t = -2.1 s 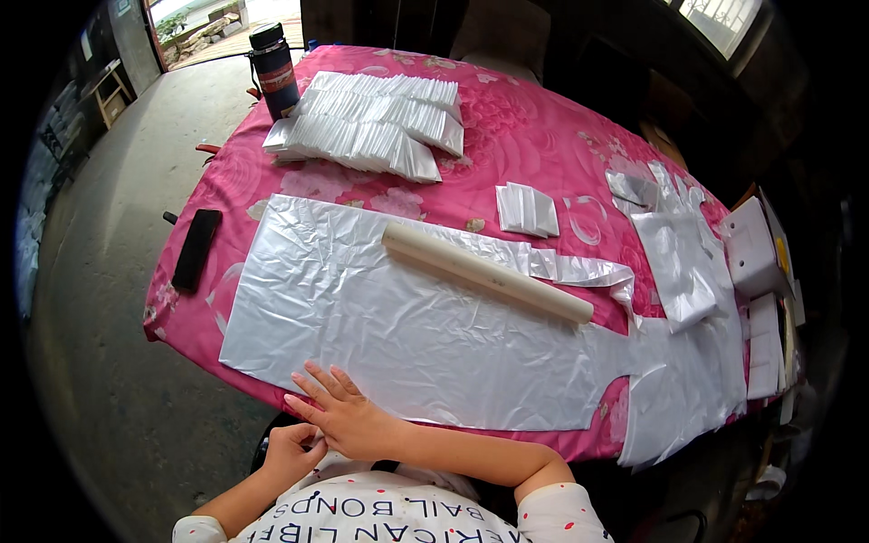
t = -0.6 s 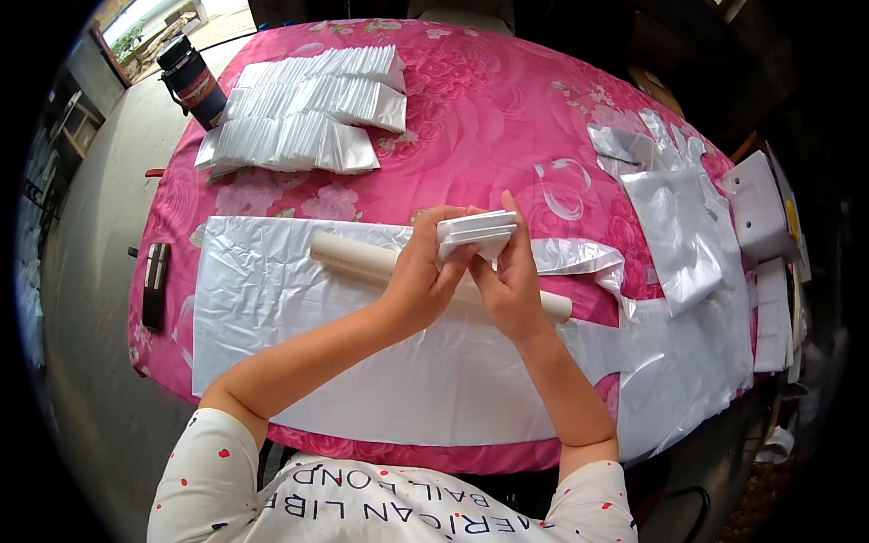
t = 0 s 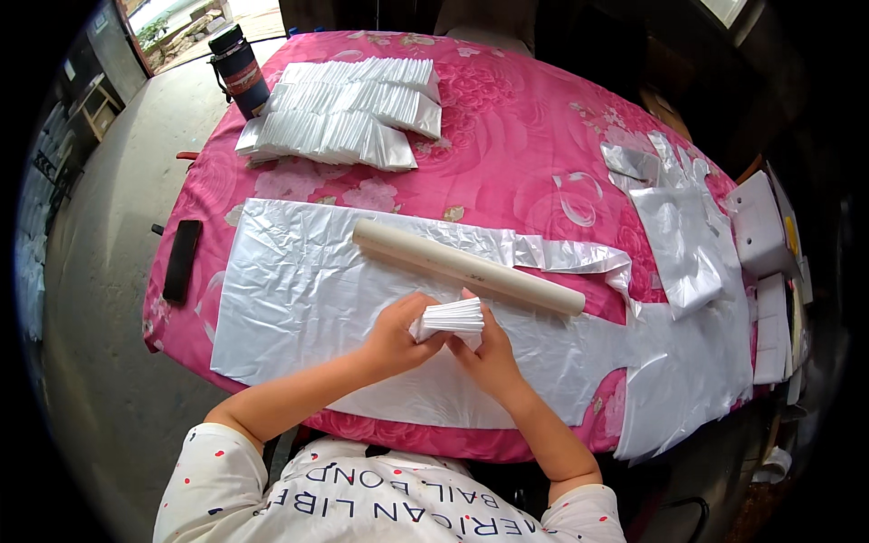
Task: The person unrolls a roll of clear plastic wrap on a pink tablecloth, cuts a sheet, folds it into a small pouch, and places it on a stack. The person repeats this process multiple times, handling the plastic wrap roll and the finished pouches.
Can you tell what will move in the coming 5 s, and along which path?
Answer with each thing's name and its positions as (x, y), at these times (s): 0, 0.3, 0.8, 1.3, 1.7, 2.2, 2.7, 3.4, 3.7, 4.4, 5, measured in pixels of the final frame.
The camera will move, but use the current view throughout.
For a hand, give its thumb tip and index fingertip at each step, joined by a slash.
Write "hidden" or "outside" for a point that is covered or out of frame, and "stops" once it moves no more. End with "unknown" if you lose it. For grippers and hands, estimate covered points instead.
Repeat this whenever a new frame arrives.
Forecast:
cream plastic tube: (471, 265) (471, 265) (471, 265) (471, 265) (471, 265) (471, 265) (471, 265) (471, 265) (471, 265) (472, 353) (445, 373)
small bunch of folded white bags: (451, 320) (428, 182) (426, 156) (394, 150) (402, 154) (405, 153) (416, 156) (429, 157) stops
left hand: (443, 329)/(445, 308) (431, 202)/(427, 194) (434, 156)/(417, 137) (376, 173)/(394, 119) (389, 193)/(416, 129) (382, 195)/(403, 127) (363, 211)/(370, 149) (317, 254)/(306, 195) (312, 301)/(293, 243) (382, 394)/(374, 342) (456, 407)/(467, 361)
right hand: (446, 340)/(467, 290) (426, 259)/(450, 193) (417, 185)/(445, 147) (387, 185)/(424, 149) (398, 191)/(431, 149) (403, 191)/(440, 150) (409, 188)/(445, 153) (427, 204)/(465, 163) (440, 220)/(467, 185) (474, 392)/(494, 359) (550, 357)/(565, 327)

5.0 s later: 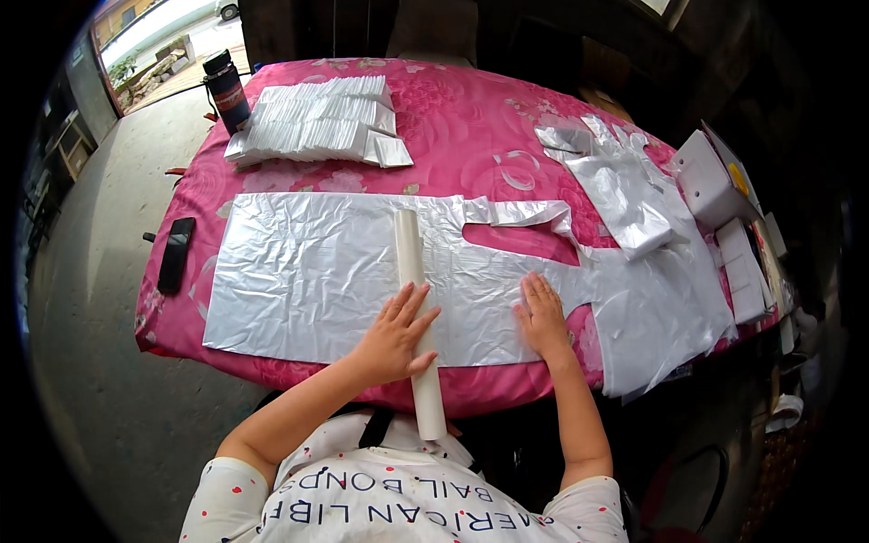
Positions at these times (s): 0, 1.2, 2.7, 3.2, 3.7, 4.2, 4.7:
cream plastic tube: (418, 320) (426, 321) (426, 321) (426, 321) (426, 321) (437, 318) (449, 317)
translucent white plastic bag: (380, 278) (424, 285) (372, 302) (398, 297) (367, 295) (346, 296) (354, 284)
left hand: (434, 356)/(437, 309) (429, 318)/(432, 304) (381, 350)/(370, 352) (378, 329)/(372, 328) (353, 326)/(346, 324) (241, 296)/(238, 291) (400, 313)/(414, 281)
right hand: (516, 307)/(524, 279) (428, 370)/(431, 325) (373, 368)/(383, 351) (539, 318)/(544, 316) (466, 390)/(483, 395) (435, 409)/(445, 411) (442, 405)/(450, 410)

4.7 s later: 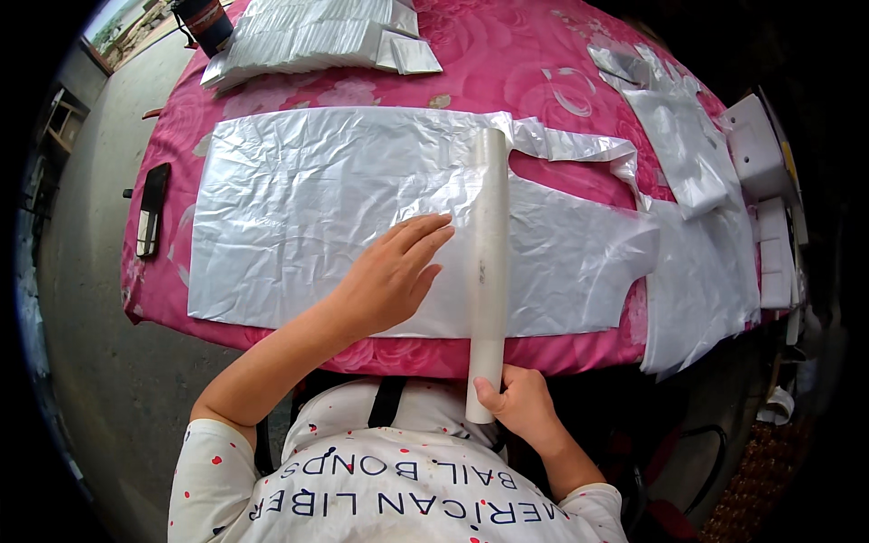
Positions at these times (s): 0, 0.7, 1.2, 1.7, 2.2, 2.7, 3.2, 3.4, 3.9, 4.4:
cream plastic tube: (489, 271) (485, 266) (487, 268) (487, 268) (487, 268) (489, 258) (408, 255) (307, 262) (222, 250) (275, 248)
translucent white plastic bag: (367, 224) (375, 220) (385, 217) (362, 211) (340, 210) (345, 214) (307, 229) (264, 226) (219, 218) (277, 207)
left hand: (428, 268)/(448, 228) (463, 281)/(465, 233) (461, 284)/(463, 235) (464, 286)/(465, 237) (473, 279)/(476, 235) (434, 128)/(457, 136) (315, 145)/(342, 147) (210, 224)/(232, 219) (236, 351)/(224, 338) (261, 379)/(311, 346)
right hand: (474, 381)/(480, 380) (479, 174)/(488, 200) (642, 132)/(634, 123) (601, 35)/(575, 14) (217, 272)/(216, 219) (503, 296)/(506, 255) (366, 334)/(348, 278) (273, 418)/(244, 378) (210, 283)/(198, 241) (245, 203)/(265, 181)

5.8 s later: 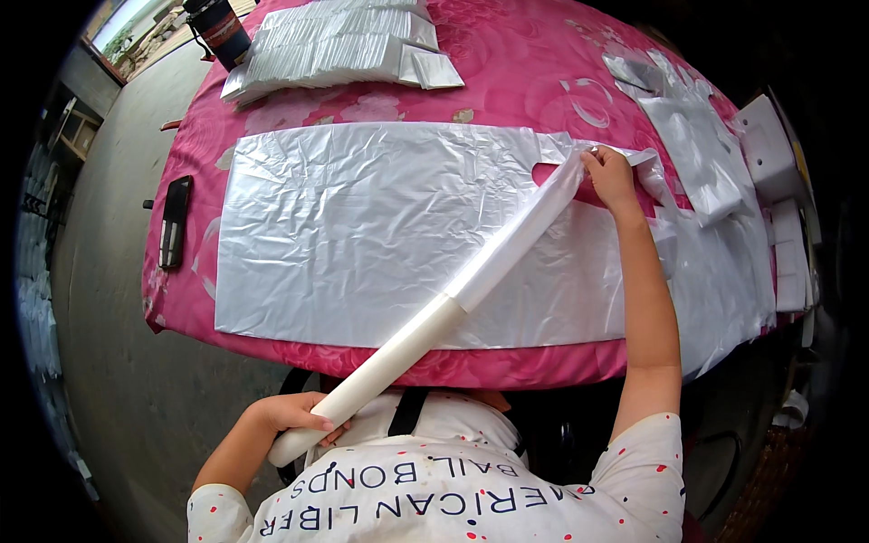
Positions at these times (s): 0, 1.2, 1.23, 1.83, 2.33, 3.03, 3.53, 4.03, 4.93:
cream plastic tube: (377, 373) (442, 296) (443, 299) (462, 152) (461, 164) stops
translucent white plastic bag: (519, 233) (456, 232) (456, 235) (448, 262) (449, 287) (456, 235) (452, 239) (452, 238) (447, 276)
left hand: (329, 430)/(351, 426) (456, 401)/(470, 342) (457, 401)/(470, 343) (433, 382)/(463, 351) (420, 378)/(449, 350) (447, 312)/(423, 239) (460, 322)/(448, 265) (437, 296)/(445, 280) (435, 320)/(441, 290)
right hand: (579, 154)/(583, 165) (473, 313)/(459, 272) (473, 328)/(459, 287) (485, 201)/(473, 165) (479, 328)/(450, 297) (470, 264)/(473, 275) (473, 286)/(482, 249) (496, 263)/(463, 240) (475, 300)/(474, 295)

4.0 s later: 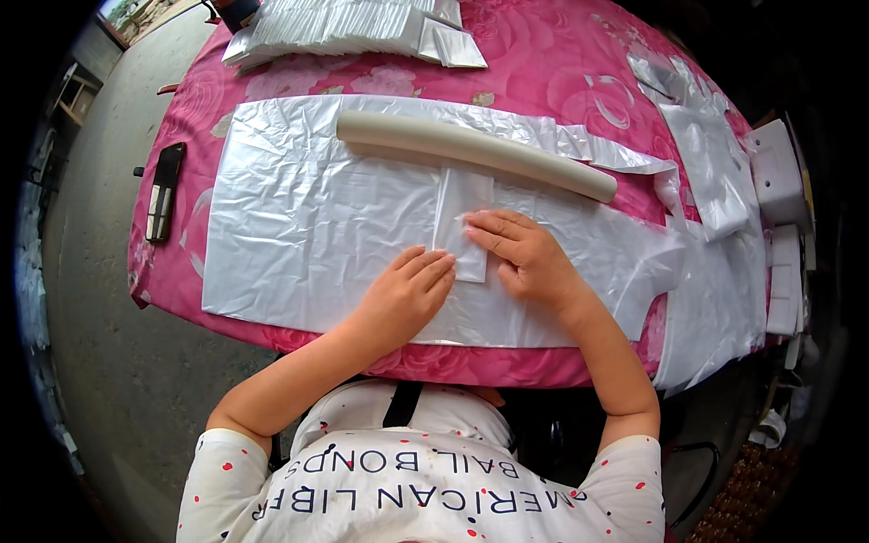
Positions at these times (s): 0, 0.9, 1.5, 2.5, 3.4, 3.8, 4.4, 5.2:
cream plastic tube: (481, 148) (481, 148) (481, 148) (481, 148) (481, 148) (492, 219) (514, 269) (509, 270)
translucent white plastic bag: (464, 228) (456, 269) (463, 259) (393, 376) (521, 78) stops
translucent white plastic bag: (401, 217) (401, 217) (401, 217) (401, 217) (401, 217) (401, 217) (401, 217) (489, 243)
left hand: (440, 286)/(451, 271) (436, 313)/(445, 281) (465, 285)/(465, 227) (377, 395)/(409, 367) (353, 337)/(353, 302) (445, 307)/(453, 255) (524, 335)/(534, 285) (462, 295)/(463, 293)
right hand: (505, 257)/(473, 231) (481, 295)/(479, 289) (474, 269)/(479, 284) (454, 376)/(440, 340) (520, 113)/(524, 92) (520, 291)/(529, 245) (676, 272)/(681, 256) (467, 397)/(458, 345)

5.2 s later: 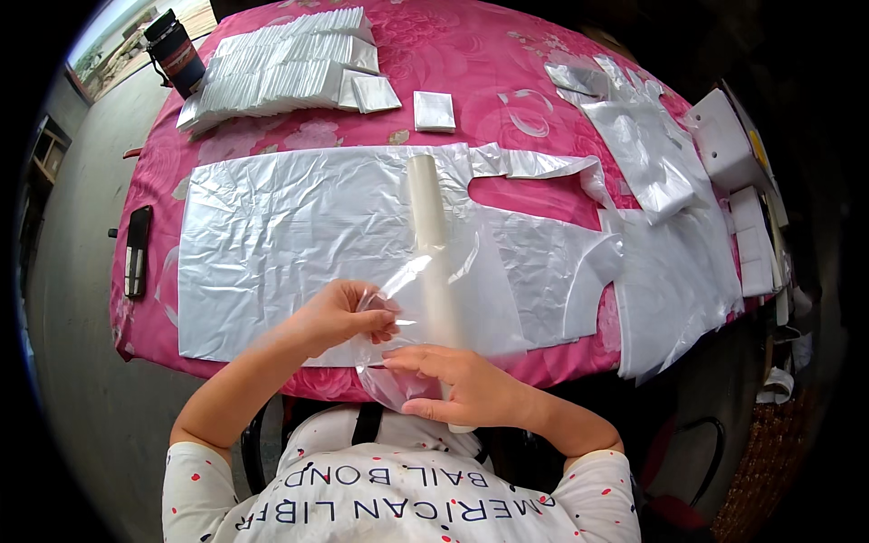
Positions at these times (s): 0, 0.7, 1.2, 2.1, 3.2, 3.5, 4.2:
cream plastic tube: (439, 288) (439, 288) (439, 288) (468, 287) (451, 294) stops
translucent white plastic bag: (387, 265) (348, 263) (340, 264) (342, 261) (332, 257) (336, 254) (330, 248)
left hand: (393, 317)/(396, 316) (263, 297)/(268, 290) (260, 296)/(262, 289) (240, 277)/(244, 275) (434, 298)/(428, 252) stops
right hand: (408, 406)/(391, 361) (593, 166)/(588, 164) (635, 162)/(631, 156) (459, 404)/(483, 389) (449, 205)/(453, 241) (533, 151)/(522, 141) (217, 229)/(217, 207)

